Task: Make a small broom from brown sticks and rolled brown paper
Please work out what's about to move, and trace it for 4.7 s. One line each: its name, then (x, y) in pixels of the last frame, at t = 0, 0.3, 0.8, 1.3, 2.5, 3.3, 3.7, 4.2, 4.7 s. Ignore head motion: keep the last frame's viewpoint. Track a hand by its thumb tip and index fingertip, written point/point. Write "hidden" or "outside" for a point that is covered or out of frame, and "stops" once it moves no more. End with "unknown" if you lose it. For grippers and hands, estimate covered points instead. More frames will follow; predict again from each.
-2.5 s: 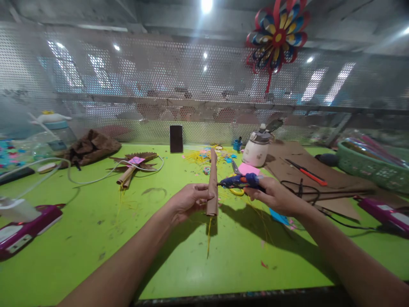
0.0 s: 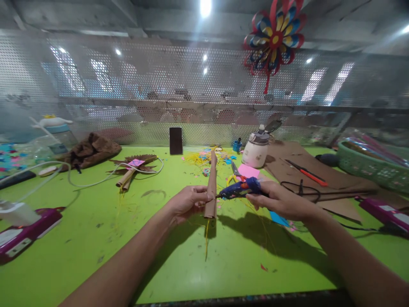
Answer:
small broom with rolled brown paper handle: (212, 183) (213, 183) (212, 182) (212, 181) (210, 179) (209, 178) (209, 177) stops
left hand: (216, 199)/(216, 195) (215, 200)/(216, 194) (215, 199)/(216, 193) (214, 198)/(216, 192) (214, 196)/(214, 190) (211, 195)/(213, 188) (211, 193)/(212, 187) (209, 191)/(210, 183) (209, 191)/(208, 181)
right hand: (248, 197)/(251, 203) (249, 192)/(255, 200) (249, 189)/(252, 197) (247, 193)/(255, 202) (248, 204)/(250, 208) (249, 203)/(253, 208) (249, 201)/(254, 207) (249, 200)/(249, 204) (251, 201)/(258, 208)

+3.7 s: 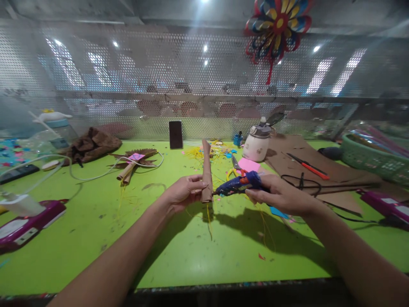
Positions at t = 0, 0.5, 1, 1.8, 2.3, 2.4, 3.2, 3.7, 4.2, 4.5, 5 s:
small broom with rolled brown paper handle: (207, 170) (206, 169) (205, 168) (206, 168) (205, 167) (205, 167) (208, 168) (211, 170) (206, 167) (206, 167) (196, 162)
blue hot glue gun: (241, 182) (241, 182) (242, 182) (243, 182) (244, 182) (244, 181) (244, 177) (244, 172) (242, 182) stops
left hand: (209, 186)/(211, 180) (208, 184)/(209, 176) (207, 184)/(207, 175) (207, 183)/(207, 174) (206, 182)/(205, 173) (206, 182)/(206, 173) (209, 184)/(210, 175) (211, 185)/(212, 177) (208, 183)/(208, 174) (207, 182)/(208, 174) (201, 175)/(200, 167)
right hand: (247, 193)/(252, 199) (247, 192)/(247, 196) (248, 193)/(256, 200) (249, 192)/(252, 198) (250, 194)/(256, 201) (249, 192)/(255, 199) (249, 187)/(253, 194) (249, 183)/(252, 188) (248, 193)/(253, 199) (249, 196)/(253, 201) (252, 191)/(252, 194)

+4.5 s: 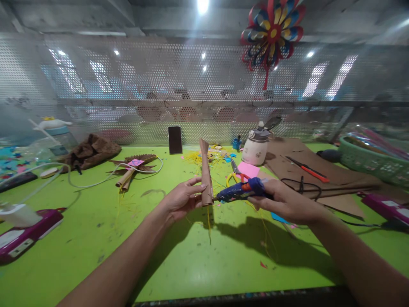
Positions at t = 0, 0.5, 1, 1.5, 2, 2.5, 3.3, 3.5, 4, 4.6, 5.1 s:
small broom with rolled brown paper handle: (206, 172) (196, 168) (201, 169) (192, 160) (184, 166) (186, 169) (186, 172) (187, 172) (185, 168) (188, 171) (192, 169)
blue hot glue gun: (243, 189) (245, 188) (248, 175) (245, 180) stops
left hand: (207, 188)/(208, 180) (201, 181)/(200, 173) (206, 185)/(205, 177) (204, 178)/(200, 169) (206, 180)/(199, 175) (201, 176)/(202, 177) (195, 175)/(196, 177) (195, 175)/(198, 178) (190, 168)/(196, 169) (193, 168)/(196, 173) (197, 168)/(200, 175)
right hand: (250, 202)/(254, 206) (252, 197)/(252, 200) (247, 181)/(249, 174) (215, 194)/(212, 190) (211, 192)/(210, 182) (216, 193)/(213, 185) (218, 194)/(215, 189) (218, 195)/(215, 193) (214, 195)/(215, 193) (209, 197)/(211, 203) (207, 203)/(206, 199)

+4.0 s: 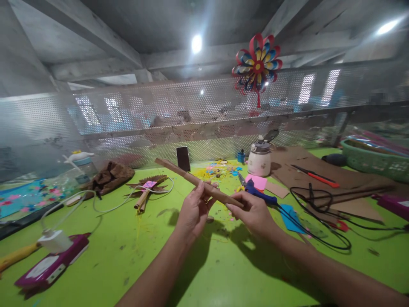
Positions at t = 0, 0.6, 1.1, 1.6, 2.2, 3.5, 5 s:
small broom with rolled brown paper handle: (199, 183) (202, 186) (205, 184) (199, 190) (206, 195) (204, 199) (211, 206)
left hand: (204, 183)/(209, 184) (206, 183)/(210, 187) (209, 182)/(213, 189) (199, 182)/(204, 189) (213, 189)/(213, 200) (213, 195)/(210, 197) (209, 192)/(213, 190)
right hand: (228, 206)/(228, 205) (224, 209)/(226, 215) (222, 215)/(221, 212) (220, 227)/(222, 228) (220, 225)/(221, 224) (217, 235)/(224, 236) (218, 230)/(216, 240)

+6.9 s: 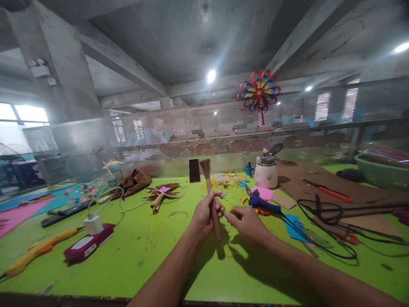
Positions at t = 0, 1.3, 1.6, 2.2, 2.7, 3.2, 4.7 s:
left hand: (215, 189)/(220, 194) (201, 182)/(206, 186) (201, 183)/(206, 187) (202, 186)/(206, 188) (210, 187)/(213, 190) (210, 185)/(214, 194) (214, 189)/(220, 190)
right hand: (225, 216)/(231, 227) (214, 238)/(220, 240) (224, 237)/(225, 237) (226, 232)/(224, 232) (219, 235)/(221, 231) (220, 232)/(220, 233) (215, 232)/(218, 241)

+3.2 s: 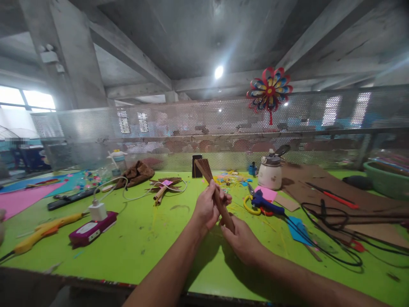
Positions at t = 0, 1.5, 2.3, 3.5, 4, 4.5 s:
small broom with rolled brown paper handle: (216, 194) (219, 195) (221, 196) (239, 198) (238, 194) (236, 187)
left hand: (216, 181)/(219, 190) (219, 185)/(224, 187) (221, 186)/(226, 187) (245, 205)/(242, 208) (241, 204)/(241, 199) (237, 199)/(237, 196)
right hand: (222, 228)/(223, 229) (218, 228)/(221, 237) (218, 226)/(216, 239) (266, 172)/(268, 178) (267, 175)/(265, 179) (269, 176)/(268, 177)

